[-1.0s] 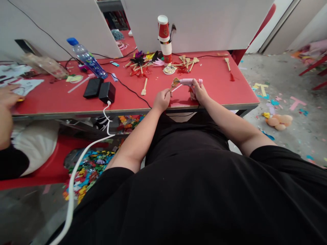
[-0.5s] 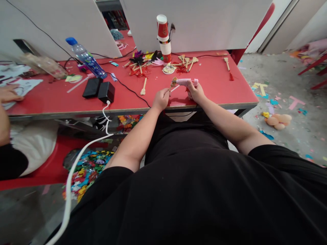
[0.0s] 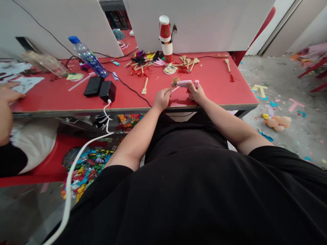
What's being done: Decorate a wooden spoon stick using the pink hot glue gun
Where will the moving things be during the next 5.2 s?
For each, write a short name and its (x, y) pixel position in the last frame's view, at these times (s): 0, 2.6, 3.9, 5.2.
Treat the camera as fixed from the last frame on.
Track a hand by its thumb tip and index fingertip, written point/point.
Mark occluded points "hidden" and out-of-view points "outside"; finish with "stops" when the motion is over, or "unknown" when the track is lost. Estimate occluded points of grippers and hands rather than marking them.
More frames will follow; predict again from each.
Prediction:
right hand: (189, 80)/(187, 89) (187, 81)/(184, 89) (197, 75)/(190, 88) (190, 87)/(191, 90)

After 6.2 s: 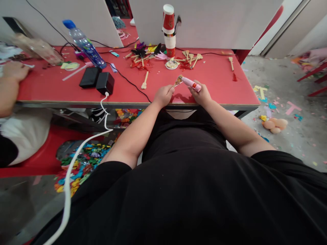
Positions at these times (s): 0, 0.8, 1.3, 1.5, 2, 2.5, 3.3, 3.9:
wooden spoon stick with gold head: (178, 82) (178, 81) (180, 81) (180, 82) (180, 87) (181, 87) (181, 84) (180, 83)

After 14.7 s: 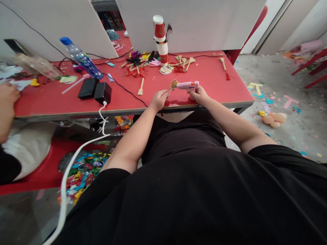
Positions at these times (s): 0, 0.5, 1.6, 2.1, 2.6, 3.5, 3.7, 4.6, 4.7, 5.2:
pink hot glue gun: (188, 85) (189, 86) (187, 86) (187, 86) (193, 82) (198, 78) (199, 77) (201, 78) (202, 79) (197, 81)
right hand: (186, 89)/(188, 93) (188, 89)/(187, 92) (184, 89)/(185, 90) (183, 90)/(185, 92) (187, 86)/(188, 85) unknown

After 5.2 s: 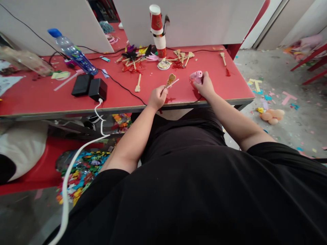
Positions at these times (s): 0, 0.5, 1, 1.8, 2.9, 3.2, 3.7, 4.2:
right hand: (192, 82)/(200, 79) (178, 87)/(182, 83) (167, 88)/(172, 85) (169, 90)/(173, 85) (172, 84)/(177, 83) (173, 87)/(178, 83) (172, 88)/(176, 82) unknown

